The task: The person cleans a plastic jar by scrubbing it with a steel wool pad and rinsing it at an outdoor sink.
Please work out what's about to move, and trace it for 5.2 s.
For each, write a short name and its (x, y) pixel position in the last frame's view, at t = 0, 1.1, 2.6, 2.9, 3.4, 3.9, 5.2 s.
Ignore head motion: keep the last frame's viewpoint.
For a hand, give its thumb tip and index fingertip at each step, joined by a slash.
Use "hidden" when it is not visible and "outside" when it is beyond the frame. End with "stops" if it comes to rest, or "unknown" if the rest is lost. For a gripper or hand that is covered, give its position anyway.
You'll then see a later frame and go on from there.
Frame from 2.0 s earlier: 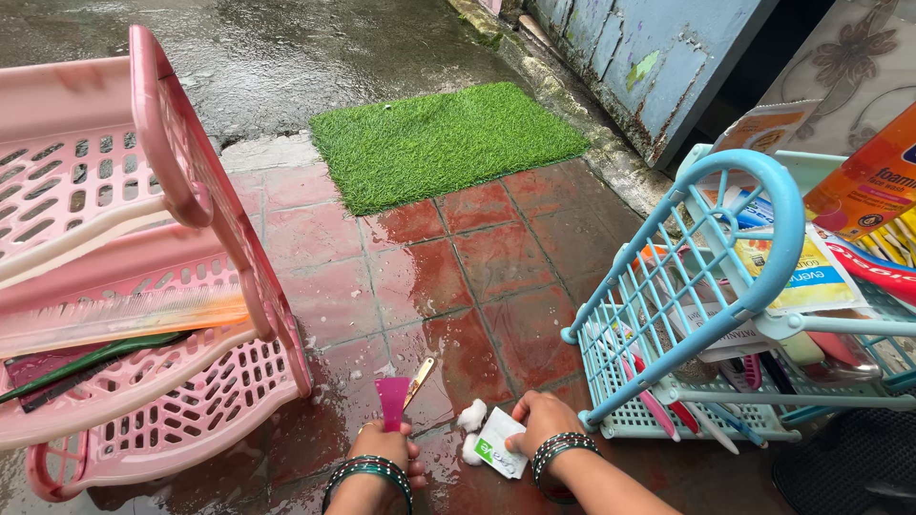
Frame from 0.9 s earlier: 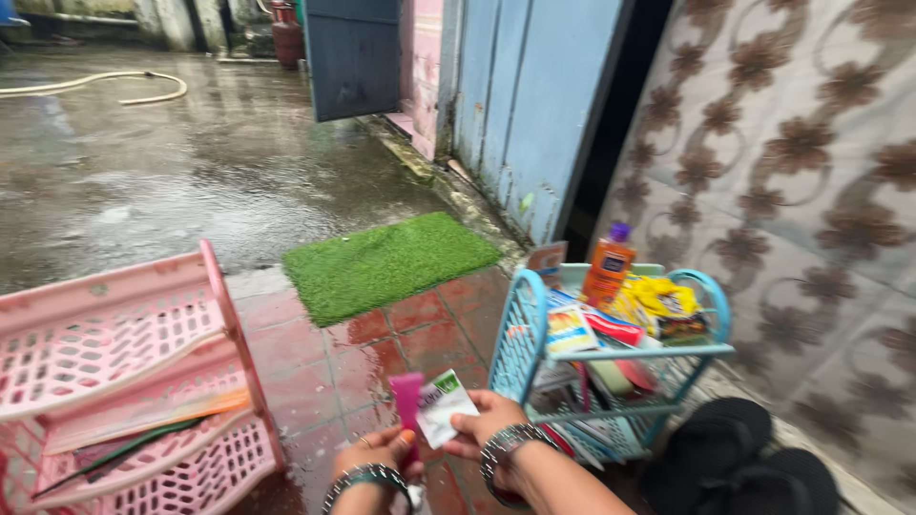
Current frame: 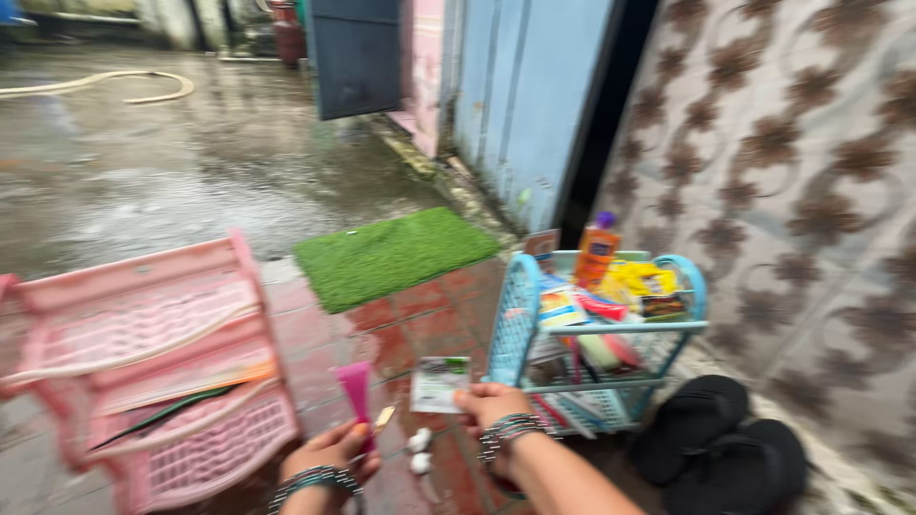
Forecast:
magenta plastic tube: (356, 392) (247, 409) hidden (156, 424) stops
white CeraVe sachet: (441, 385) (309, 383) (213, 394) stops
left hand: (359, 429)/(361, 424) (258, 442)/(258, 437) (172, 427)/(159, 417) (213, 401)/(199, 395) (332, 403)/(322, 407) (359, 439)/(344, 436) (414, 486)/(411, 484)
right hand: (457, 396)/(462, 393) (339, 397)/(345, 398) (268, 391)/(266, 371) (310, 387)/(304, 380) (381, 388)/(376, 382) (426, 407)/(425, 396) (432, 460)/(439, 452)

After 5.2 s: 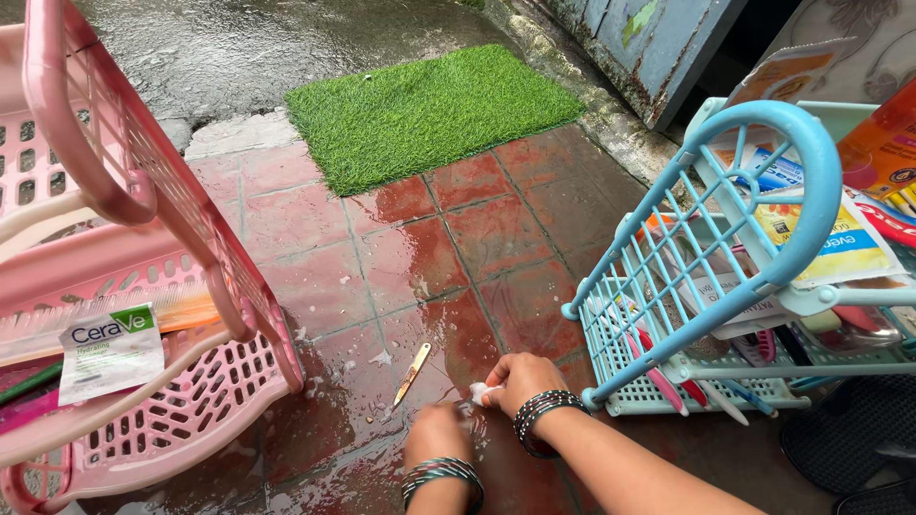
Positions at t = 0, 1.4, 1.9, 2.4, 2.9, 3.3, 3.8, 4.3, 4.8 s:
white cotton wads: (478, 396) (396, 416) (396, 409) (399, 369) (334, 407) (287, 415) (242, 434) (196, 441) (169, 439)
slim gold metal clip: (411, 373) (437, 395) (465, 395) (479, 337) (481, 355) (432, 392) (355, 429) (240, 443) (232, 425)
left hand: (457, 421)/(454, 416) (394, 423)/(384, 420) (398, 413)/(384, 408) (403, 363)/(392, 356) (340, 396)/(335, 386) (308, 401)/(297, 395) (266, 423)/(266, 400) (208, 435)/(202, 421) (187, 438)/(183, 428)
right hand: (486, 400)/(496, 388) (468, 406)/(471, 398) (487, 401)/(491, 392) (505, 346)/(496, 331) (502, 369)/(504, 345) (475, 385)/(474, 375) (426, 406)/(432, 396) (314, 432)/(329, 431) (298, 428)/(307, 432)

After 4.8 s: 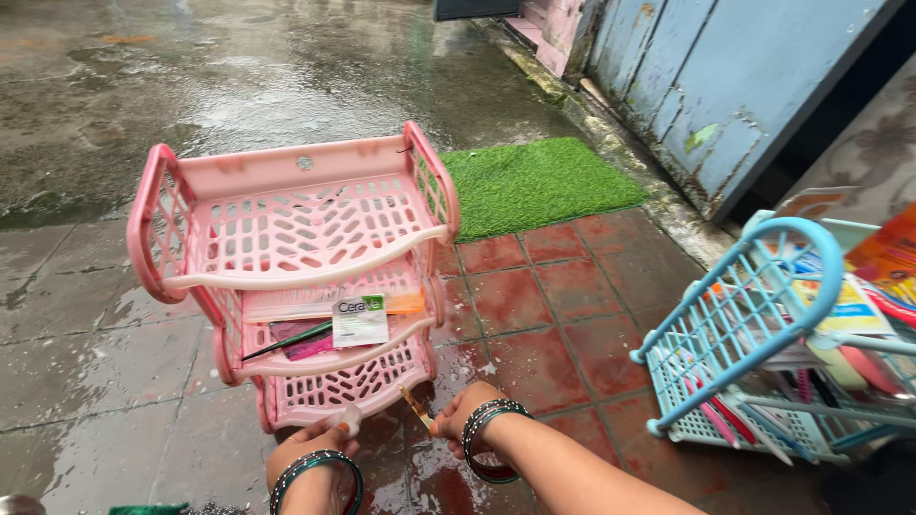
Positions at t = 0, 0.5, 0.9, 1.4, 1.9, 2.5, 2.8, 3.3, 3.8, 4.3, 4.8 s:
white cotton wads: (346, 421) (336, 402) (328, 388) (328, 388) (328, 388) (328, 388) (328, 388) (328, 388) (328, 388) (328, 388) hidden
slim gold metal clip: (418, 409) (386, 388) (371, 379) (371, 379) (371, 379) (371, 379) (368, 381) (366, 376) (364, 369) (361, 361) (361, 361)
left hand: (341, 427)/(334, 420) (337, 411)/(327, 399) (345, 434)/(338, 429) (404, 409)/(384, 406) (388, 412)/(363, 403) (362, 407)/(340, 404) (365, 401)/(342, 398) (334, 389)/(314, 394) (350, 387)/(331, 393) (451, 370)/(428, 381) (562, 276)/(514, 271)
right hand: (433, 428)/(438, 433) (402, 409)/(400, 405) (443, 424)/(440, 413) (504, 411)/(499, 399) (439, 418)/(434, 396) (403, 406)/(394, 380) (400, 401)/(393, 377) (398, 396)/(396, 378) (403, 390)/(396, 369) (483, 369)/(478, 342) (612, 269)/(598, 222)

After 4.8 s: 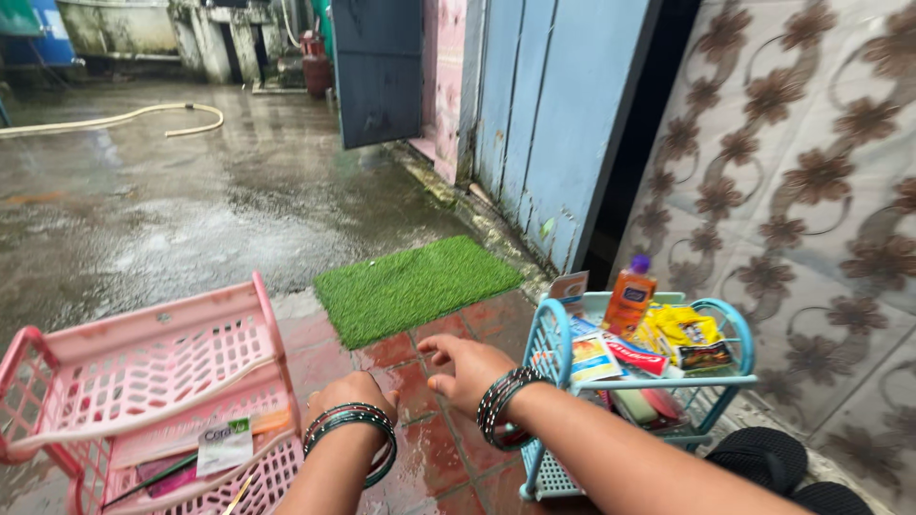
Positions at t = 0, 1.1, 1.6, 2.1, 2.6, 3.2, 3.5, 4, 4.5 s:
blue plastic toiletry rack: (637, 393) (630, 394) (580, 410) (567, 411) stops
orange face wash bottle with purple cap: (630, 299) (630, 299) (630, 299) (630, 299) (591, 310) (551, 322) (547, 324) (555, 322) (548, 317)
left hand: (398, 395)/(365, 395) (419, 383)/(391, 353) (440, 365)/(405, 342) (463, 359)/(425, 327) (477, 365)/(437, 328) (490, 360)/(452, 321) (485, 359)/(448, 314) (489, 352)/(450, 306) (464, 341)/(425, 285)
right hand: (432, 384)/(424, 346) (537, 337)/(556, 307) (474, 357)/(477, 345) (473, 365)/(465, 333) (515, 361)/(495, 329) (529, 330)/(553, 271) (531, 324)/(550, 296) (540, 328)/(567, 272) (523, 293)/(559, 224)

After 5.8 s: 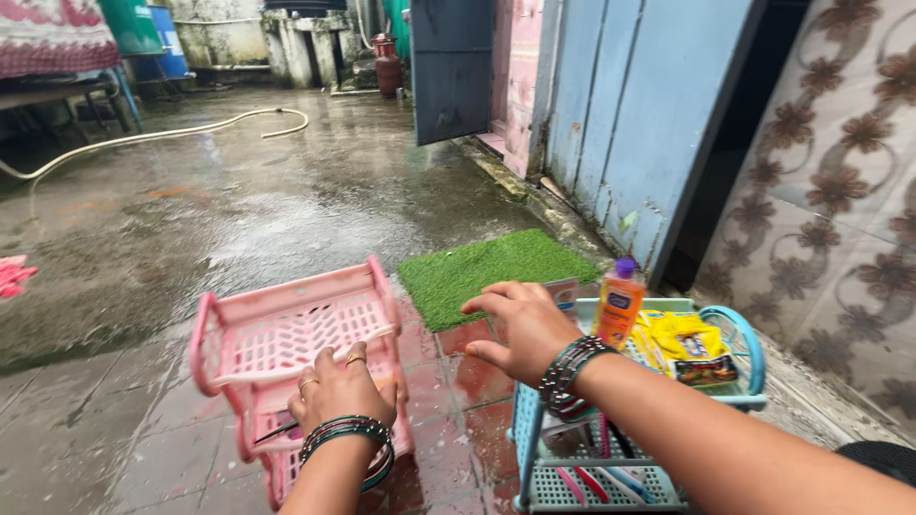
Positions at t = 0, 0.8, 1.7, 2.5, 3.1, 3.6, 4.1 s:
pink plastic three-tier rack: (303, 372) (303, 372) (387, 363) (374, 361) stops
left hand: (394, 388)/(358, 343) (284, 349)/(228, 310) (337, 325)/(294, 313) (357, 335)/(321, 275) (362, 384)/(344, 315) (354, 385)/(345, 319) (388, 373)/(378, 305)
right hand: (472, 351)/(467, 310) (375, 367)/(378, 314) (472, 313)/(461, 290) (448, 323)/(444, 278) (469, 334)/(454, 285) (469, 347)/(449, 305) (486, 350)/(467, 307)

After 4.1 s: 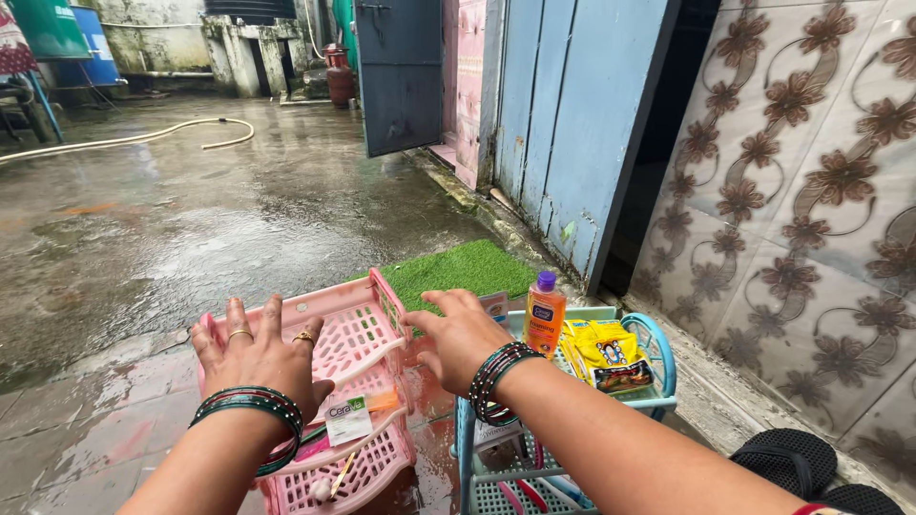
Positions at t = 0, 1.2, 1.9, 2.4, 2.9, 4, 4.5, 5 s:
orange face wash bottle with purple cap: (542, 316) (542, 316) (552, 315) (557, 314) (556, 320) (568, 324) (554, 335) (572, 338)
left hand: (328, 390)/(316, 321) (357, 372)/(336, 305) (350, 376)/(339, 308) (418, 373)/(406, 309) (509, 382)/(479, 330) (487, 373)/(464, 377) (484, 374)/(466, 382) (485, 361)/(446, 351)
right hand: (427, 359)/(406, 318) (453, 345)/(431, 304) (472, 301)/(461, 295) (564, 279)/(559, 267) (592, 311)/(591, 283) (589, 284)/(598, 304) (595, 330)/(599, 318) (587, 334)/(583, 300)

